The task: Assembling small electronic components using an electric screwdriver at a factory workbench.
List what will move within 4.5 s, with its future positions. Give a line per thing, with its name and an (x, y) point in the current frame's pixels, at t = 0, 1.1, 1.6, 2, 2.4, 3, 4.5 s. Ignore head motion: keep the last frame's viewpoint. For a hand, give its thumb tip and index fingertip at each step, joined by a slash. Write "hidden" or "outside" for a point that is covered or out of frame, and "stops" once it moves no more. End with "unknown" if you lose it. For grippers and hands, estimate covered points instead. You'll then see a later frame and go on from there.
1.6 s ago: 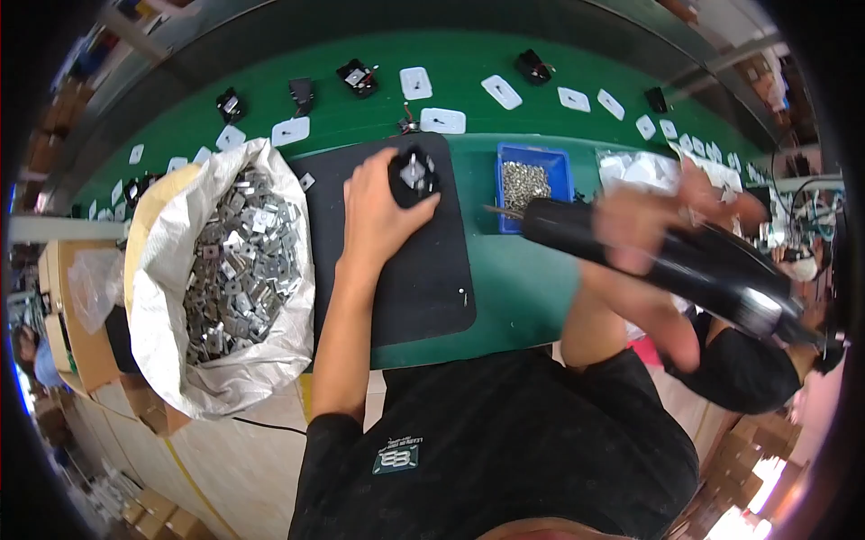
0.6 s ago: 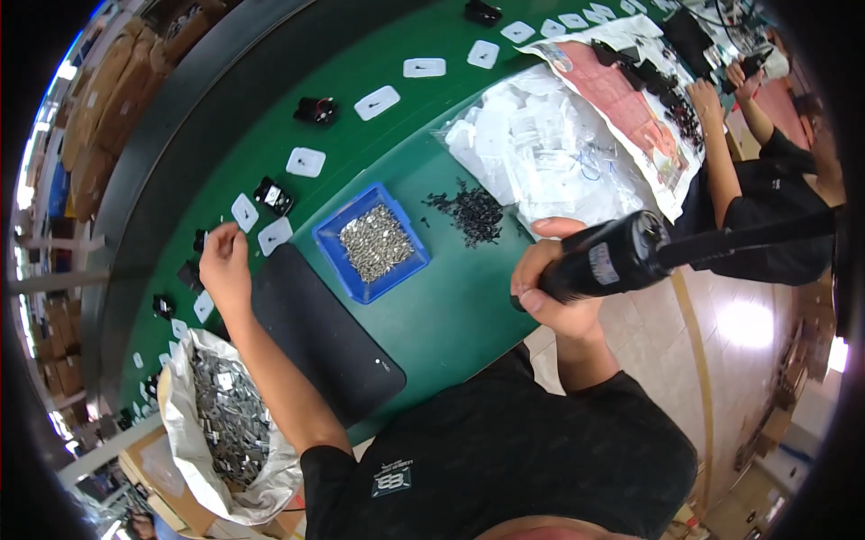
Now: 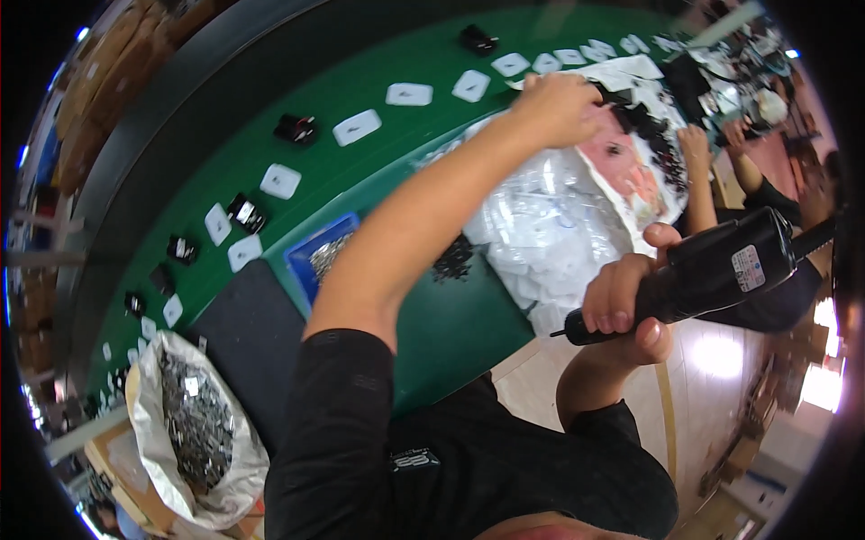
black electric screwdriver: (689, 279) (368, 182) (425, 206) (420, 241) (391, 261) (326, 331) (258, 329)
black plastic housing: (296, 128) (284, 341) (284, 344) (284, 344) (284, 344) (284, 344) (301, 339)
small metal plate: hidden hidden hidden (239, 395) (288, 347) (268, 342) (274, 341)
small silver screw: hidden hidden hidden hidden (332, 313) (285, 358) hidden
left hand: (595, 129)/(590, 101) (314, 357)/(300, 326) (227, 420)/(217, 415) (240, 407)/(234, 406) (290, 353)/(278, 349) (347, 370)/(320, 344) (317, 354)/(280, 315)
right hand: (653, 333)/(649, 208) (323, 194)/(338, 140) (419, 200)/(412, 132) (414, 233)/(410, 143) (394, 264)/(375, 184) (341, 379)/(305, 268) (249, 341)/(246, 272)

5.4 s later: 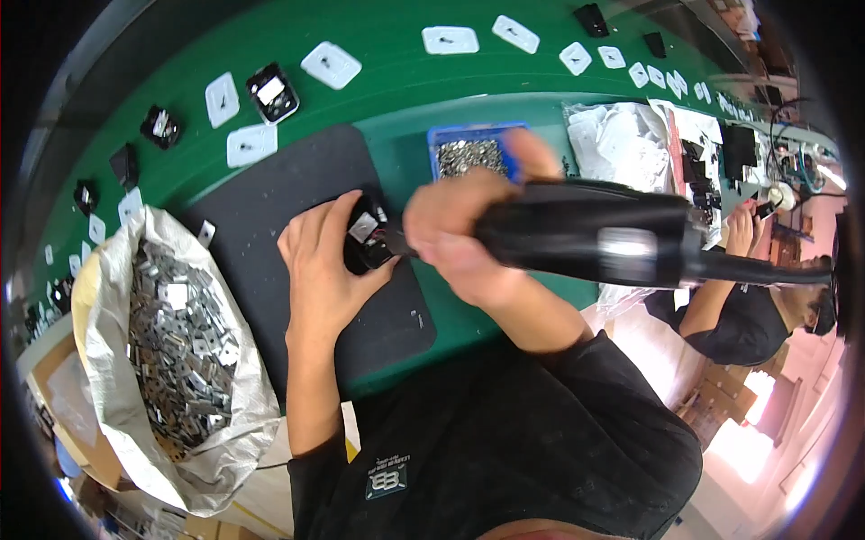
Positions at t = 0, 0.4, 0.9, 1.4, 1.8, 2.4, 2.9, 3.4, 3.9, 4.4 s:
black electric screwdriver: (554, 232) (625, 173) (665, 182) (652, 190) (638, 183) (637, 200) (639, 205) (625, 213) (629, 263) (646, 285)
black plastic housing: (366, 232) (428, 5) outside stops
black plastic housing: (591, 19) (591, 19) (591, 19) outside (353, 267) (347, 253) stops
small metal plate: (362, 227) outside outside hidden hidden hidden hidden hidden hidden hidden
small metal plate: hidden hidden hidden hidden hidden hidden (327, 270) (338, 243) stops
small silver screw: hidden hidden hidden hidden hidden hidden hidden (469, 221) (449, 278) (456, 300)
left hand: (381, 259)/(356, 195) (435, 22)/outside (579, 36)/outside outside (357, 291)/(329, 225) (238, 363)/(223, 357) (319, 286)/(309, 276) (339, 249)/(325, 225) (448, 315)/(407, 267) (455, 303)/(457, 291)
right hand: (435, 254)/(530, 125) (565, 151)/(620, 105) (615, 212)/(647, 142) (615, 204)/(664, 151) (627, 176)/(665, 117) (632, 194)/(663, 134) (639, 202)/(676, 133) (631, 233)/(659, 154) (664, 313)/(703, 210) (687, 347)/(737, 250)

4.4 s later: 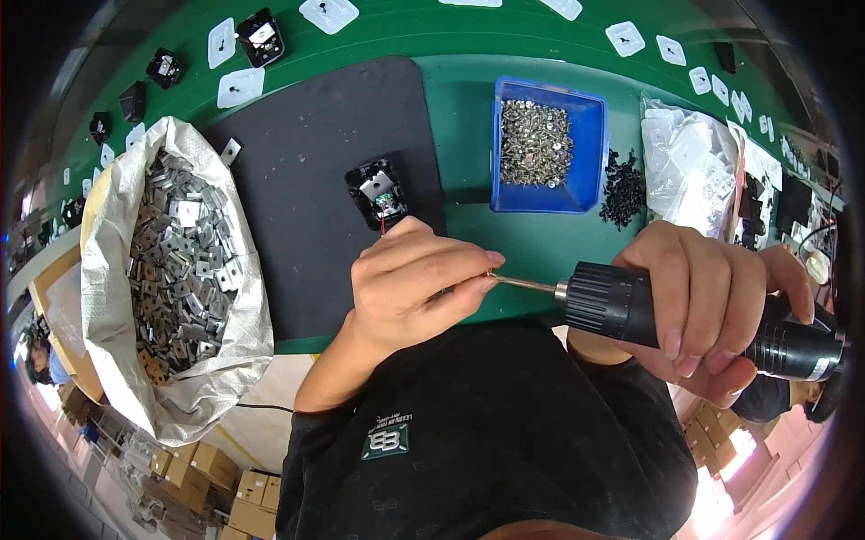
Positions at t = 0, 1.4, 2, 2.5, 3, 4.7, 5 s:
black electric screwdriver: (703, 317) (601, 247) (510, 206) (502, 206) (644, 167) (491, 70) (491, 70)
black plastic housing: (377, 192) (377, 192) (392, 197) (390, 200) (393, 171) outside outside
small metal plate: (376, 185) (376, 185) (394, 188) (394, 188) (388, 160) hidden hidden
small silver screw: (491, 274) (403, 217) hidden hidden hidden hidden hidden
left hand: (486, 275)/(492, 263) (387, 252)/(344, 154) (402, 230)/(391, 161) (403, 230)/(390, 160) (403, 201)/(391, 129) (473, 197)/(460, 112) (562, 300)/(580, 254)
right hand: (722, 401)/(801, 314) (621, 315)/(729, 165) (462, 205)/(572, 91) (433, 208)/(503, 130) (502, 138)/(618, 29) (748, 240)/(757, 240) (601, 303)/(602, 288)

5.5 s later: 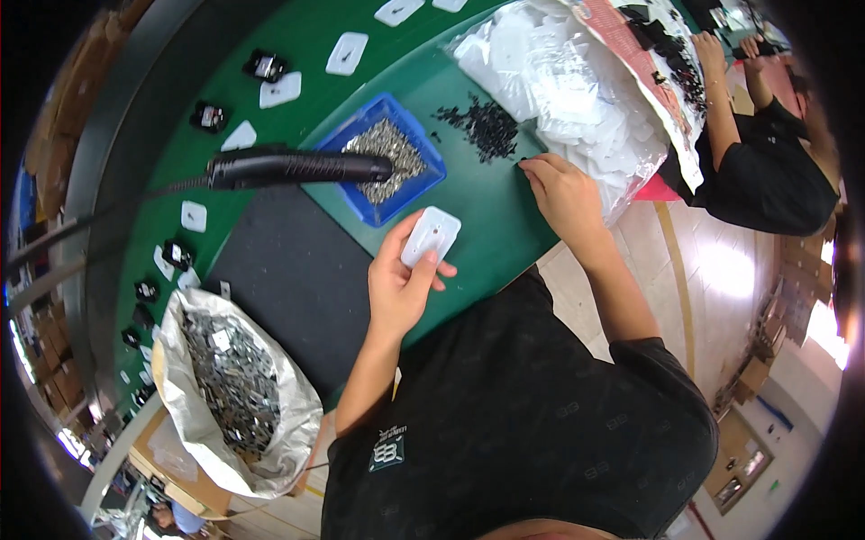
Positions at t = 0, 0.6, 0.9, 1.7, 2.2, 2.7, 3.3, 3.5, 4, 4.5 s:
white plastic cover: (430, 238) (427, 244) (431, 247) (424, 252) (423, 248) (416, 248) (416, 245) (416, 246) (416, 250) (416, 257)
small black plastic pin: hidden (515, 167) (455, 238) (429, 249) (426, 245) (422, 246) (418, 243) (419, 244) (421, 247) (423, 254)
left hand: (430, 250)/(423, 214) (432, 255)/(425, 226) (438, 257)/(434, 231) (436, 257)/(435, 244) (430, 255)/(427, 240) (425, 253)/(421, 239) (424, 250)/(418, 238) (425, 253)/(422, 239) (424, 257)/(424, 245) (420, 262)/(422, 249)
right hand: (532, 178)/(525, 167) (526, 173)/(528, 164) (473, 234)/(475, 226) (451, 253)/(456, 245) (452, 246)/(448, 238) (443, 250)/(440, 237) (440, 248)/(441, 239) (441, 246)/(442, 241) (442, 247)/(445, 241) (438, 251)/(435, 230)

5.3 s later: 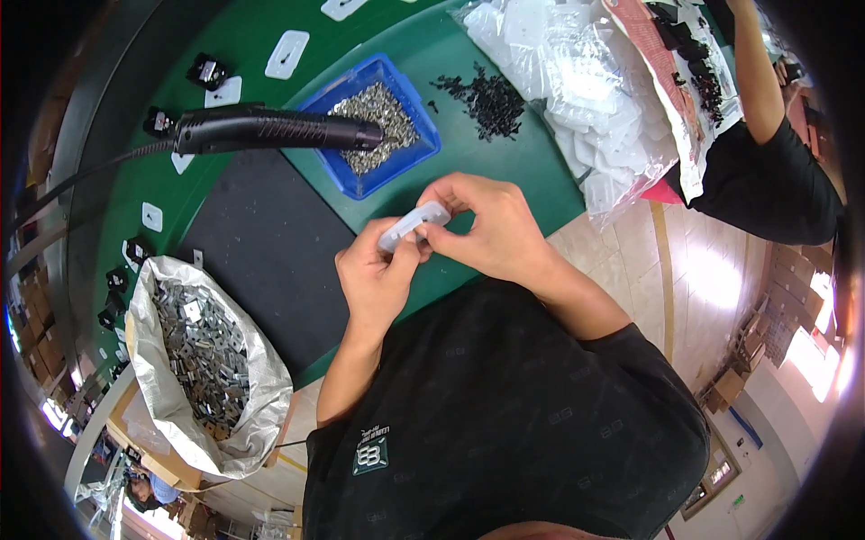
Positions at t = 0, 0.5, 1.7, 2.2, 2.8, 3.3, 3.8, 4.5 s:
white plastic cover: (414, 225) outside outside stops
white plastic cover: hidden hidden hidden hidden hidden hidden (606, 164) (423, 261)
clear bag of white covers: (574, 92) (574, 92) (568, 69) (557, 63) (531, 75) (540, 83) (562, 97) (562, 97)
left hand: (410, 231)/(415, 223) (320, 214)/(301, 182) (385, 243)/(388, 229) (572, 184)/(613, 152) (550, 156)/(568, 145) (525, 203)/(545, 180) (477, 264)/(481, 232) (425, 264)/(421, 232)
right hand: (429, 226)/(431, 206) outside (616, 58)/(619, 40) (599, 44)/(600, 8) (548, 49)/outside (594, 42)/(605, 27) (600, 153)/(601, 142) (489, 171)/(499, 164)

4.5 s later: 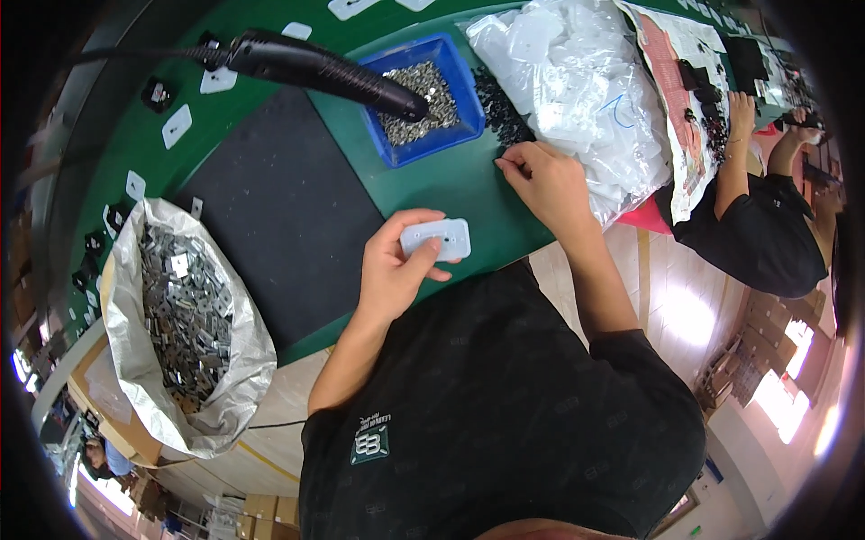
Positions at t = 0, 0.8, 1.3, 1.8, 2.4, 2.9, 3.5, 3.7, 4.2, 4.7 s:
white plastic cover: (435, 240) (433, 225) (432, 228) (432, 231) (439, 230) (439, 229) (436, 156) outside outside outside
small black plastic pin: hidden (437, 228) (436, 232) (439, 236) (445, 229) (445, 229) (455, 79) (457, 35) outside outside
left hand: (437, 242)/(436, 212) (434, 233)/(436, 202) (434, 234)/(436, 207) (439, 236)/(439, 210) (438, 235)/(439, 210) (433, 230)/(438, 214) (417, 195)/(408, 164) (378, 207)/(367, 178) (398, 233)/(400, 218) (444, 226)/(450, 211)
right hand: (505, 165)/(514, 160) (459, 235)/(458, 225) (457, 239)/(455, 229) (459, 244)/(459, 235) (453, 233)/(457, 215) (453, 239)/(457, 219) (457, 170)/(465, 156) outside outside (614, 114)/(610, 84)

